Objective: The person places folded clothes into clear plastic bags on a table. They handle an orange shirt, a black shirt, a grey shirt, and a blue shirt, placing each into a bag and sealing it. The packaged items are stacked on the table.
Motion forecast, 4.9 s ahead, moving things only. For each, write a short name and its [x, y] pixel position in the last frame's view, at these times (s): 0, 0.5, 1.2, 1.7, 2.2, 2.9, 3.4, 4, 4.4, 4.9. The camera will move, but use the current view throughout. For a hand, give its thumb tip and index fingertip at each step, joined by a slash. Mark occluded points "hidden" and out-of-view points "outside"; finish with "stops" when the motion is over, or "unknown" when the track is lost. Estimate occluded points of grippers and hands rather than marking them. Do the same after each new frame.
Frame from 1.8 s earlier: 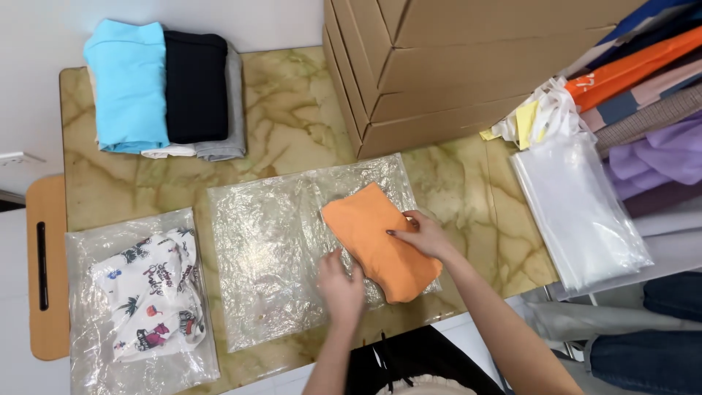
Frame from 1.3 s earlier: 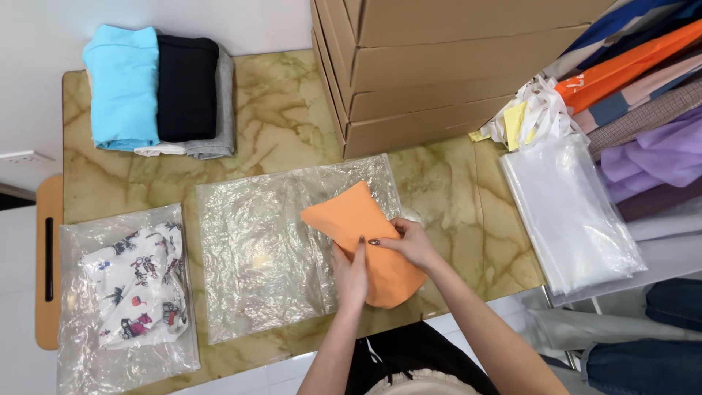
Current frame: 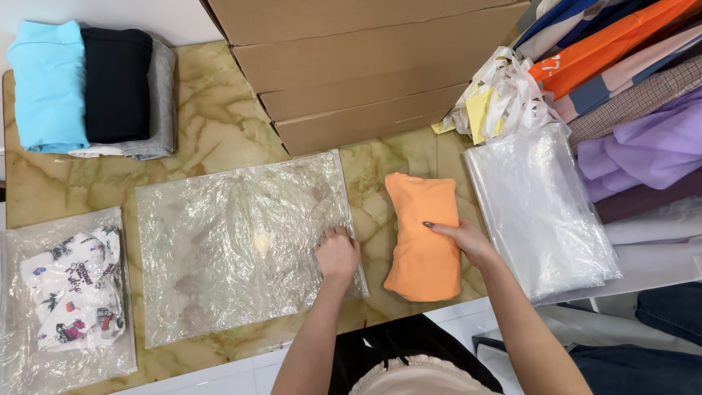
folded orange shirt: [423, 236] [414, 242] [369, 252] [291, 237] [231, 245] [174, 253] stops
clear plastic zip bag: [248, 247] [249, 245] [260, 257] [257, 260] [239, 257] [218, 256] [245, 255] [250, 254] [253, 253] [259, 254]
left hand: [351, 243]/[342, 237] [344, 245]/[338, 245] [356, 272]/[352, 267] [351, 283]/[349, 283] [321, 290]/[317, 293] [292, 302]/[285, 315] [335, 289]/[331, 283] [319, 294]/[313, 271] [317, 317]/[299, 286] [280, 311]/[255, 290]
right hand: [421, 227]/[429, 224] [405, 228]/[410, 223] [349, 247]/[354, 237] [286, 226]/[293, 220] [224, 247]/[225, 236] [169, 276]/[172, 270] [300, 227]/[294, 225] [349, 225]/[353, 221] [347, 235]/[348, 231] [346, 244]/[348, 244]

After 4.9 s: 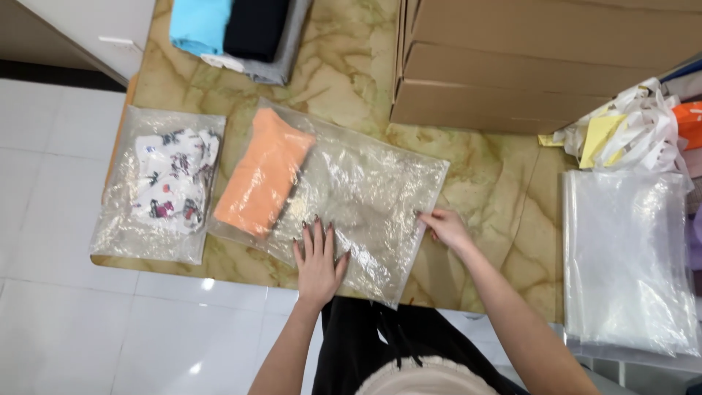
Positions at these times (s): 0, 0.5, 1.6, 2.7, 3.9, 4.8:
folded orange shirt: [264, 172] [264, 172] [264, 172] [264, 172] [264, 172] [217, 193]
clear plastic zip bag: [331, 201] [332, 204] [318, 186] [287, 183] [286, 186] [229, 186]
left hand: [348, 254]/[330, 228] [346, 225]/[330, 199] [290, 240]/[302, 256] [250, 216]/[221, 198] [257, 259]/[255, 238] [121, 263]/[135, 255]
right hand: [422, 217]/[422, 219] [422, 219]/[423, 225] [373, 156]/[361, 164] [257, 168]/[250, 141] [321, 151]/[316, 145] [143, 98]/[146, 96]

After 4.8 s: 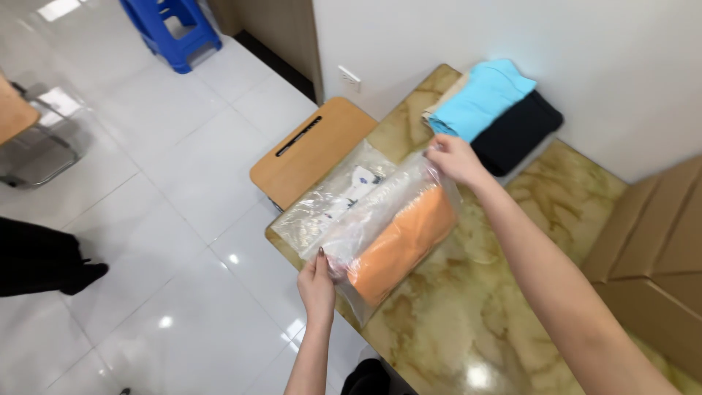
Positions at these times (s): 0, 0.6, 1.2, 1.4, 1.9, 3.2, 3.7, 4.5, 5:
folded orange shirt: [403, 244] [370, 215] stops
clear plastic zip bag: [389, 233] [352, 208] [340, 204] stops
left hand: [323, 257]/[327, 255] [345, 228]/[324, 210] [454, 263]/[446, 245] [542, 360]/[540, 351] outside outside outside outside outside
right hand: [429, 155]/[427, 153] [359, 194]/[367, 170] [482, 265]/[492, 245] [598, 386]/[603, 375] outside outside outside outside outside

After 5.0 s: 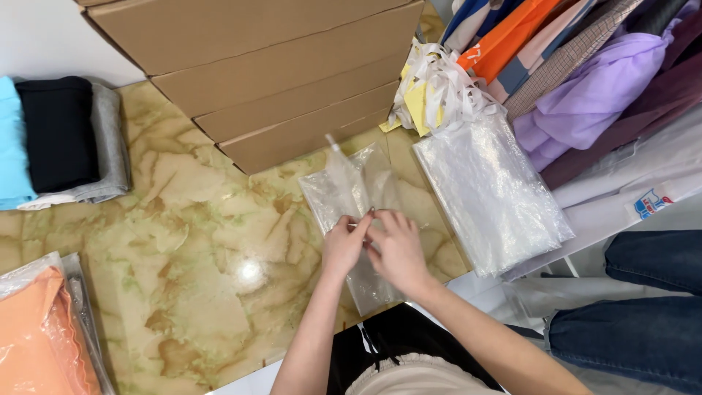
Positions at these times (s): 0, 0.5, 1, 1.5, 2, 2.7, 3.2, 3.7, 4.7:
clear plastic zip bag: [362, 219] [342, 247] [328, 255] [314, 256] [307, 258] [307, 255] [306, 256] [313, 260] [320, 257]
left hand: [375, 214]/[364, 226] [282, 254]/[289, 254] [228, 293]/[233, 295] [231, 292]/[236, 288] [222, 290]/[230, 291] [220, 293]/[231, 290] [231, 298]/[236, 292] [238, 314]/[247, 310] [253, 314]/[256, 310]
right hand: [367, 248]/[368, 241] [363, 247]/[360, 224] [362, 245]/[369, 221] [217, 288]/[233, 284] [214, 282]/[224, 285] [227, 276]/[231, 281] [220, 294]/[227, 286] [230, 301]/[235, 295] [240, 301]/[245, 294]

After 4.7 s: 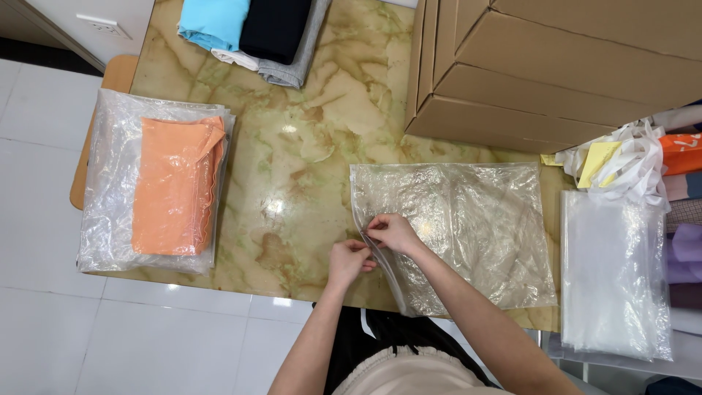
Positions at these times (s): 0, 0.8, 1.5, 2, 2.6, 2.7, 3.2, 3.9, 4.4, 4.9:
clear plastic zip bag: [453, 237] [451, 225] [436, 200] [434, 181] [429, 195] [430, 200] [433, 204] [435, 207] [437, 206] [442, 210]
folded black shirt: [274, 29] [274, 29] [274, 29] [286, 1] [281, 12] [284, 34] [287, 140] [303, 158] [308, 162] [308, 201]
left hand: [371, 251]/[369, 248] [353, 222]/[354, 226] [294, 85]/[276, 81] [285, 43]/[273, 19] [273, 47]/[271, 21] [271, 78]/[273, 52] [321, 186]/[296, 169] [325, 162]/[296, 136] [322, 159]/[308, 145] [318, 195]/[324, 163]
right hand: [366, 233]/[368, 229] [392, 206]/[393, 210] [381, 175]/[392, 187] [377, 178]/[382, 188] [380, 185]/[389, 195] [378, 188]/[383, 200] [378, 200]/[386, 212] [375, 206]/[380, 212] [376, 205]/[381, 211] [373, 209]/[374, 211]

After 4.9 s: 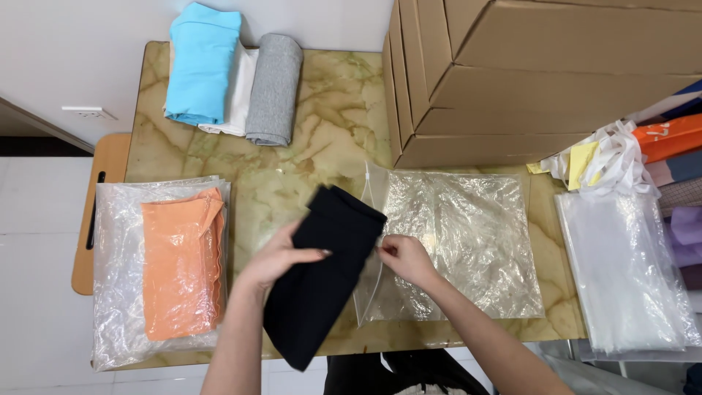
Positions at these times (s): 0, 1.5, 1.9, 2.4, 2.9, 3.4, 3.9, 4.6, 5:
clear plastic zip bag: [450, 245] [441, 244] [446, 240] [444, 232] [446, 223] [448, 238] [442, 251] [431, 231] [419, 219]
folded black shirt: [322, 272] [395, 240] [413, 232] [458, 223] [505, 218] [491, 214] stops
left hand: [331, 262]/[329, 227] [403, 227]/[384, 219] [413, 235]/[392, 226] [451, 234]/[438, 232] [497, 234]/[481, 221] [333, 226]/[341, 229] [345, 195]/[343, 196] [345, 204]/[345, 207] [339, 288]/[342, 287]
right hand: [382, 255]/[384, 256] [376, 278]/[385, 283] [383, 271]/[391, 275] [386, 269]/[392, 274] [393, 247]/[407, 259] [379, 259]/[392, 267] [363, 200]/[361, 191] [341, 172]/[342, 173] [350, 143]/[351, 143]

